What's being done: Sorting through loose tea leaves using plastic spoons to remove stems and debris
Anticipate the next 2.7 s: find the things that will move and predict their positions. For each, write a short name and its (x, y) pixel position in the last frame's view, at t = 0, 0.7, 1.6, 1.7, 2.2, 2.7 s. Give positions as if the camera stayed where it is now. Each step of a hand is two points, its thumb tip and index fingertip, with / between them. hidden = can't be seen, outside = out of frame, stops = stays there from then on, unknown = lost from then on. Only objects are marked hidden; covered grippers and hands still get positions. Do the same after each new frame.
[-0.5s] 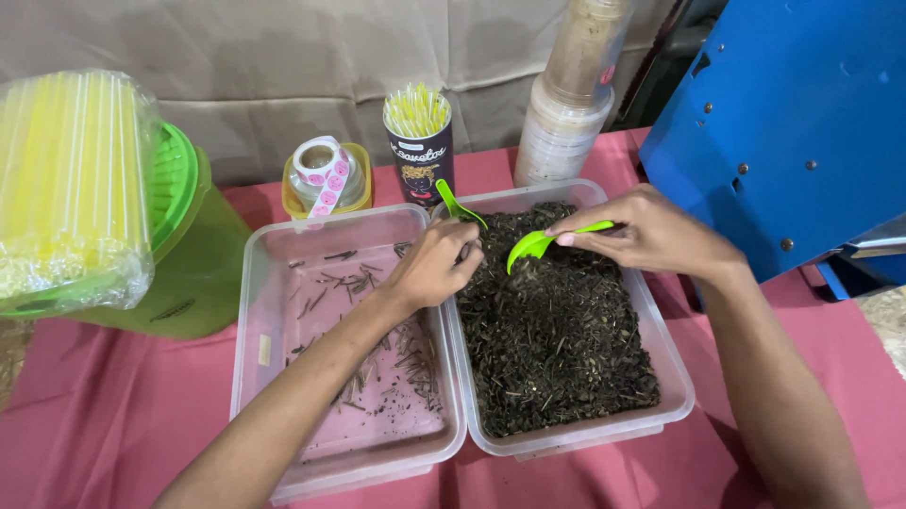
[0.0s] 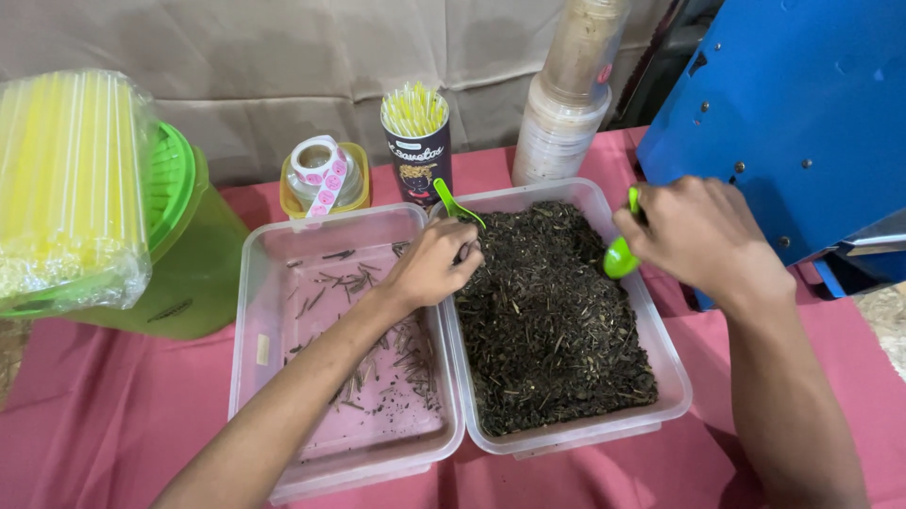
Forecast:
green plastic spoon: (624, 243) (602, 280) (554, 228) (553, 218) (579, 208) (584, 247)
right hand: (630, 209)/(664, 230) (576, 251)/(606, 267) (553, 224)/(561, 230) (562, 220)/(562, 218) (591, 208)/(587, 213) (570, 252)/(600, 264)

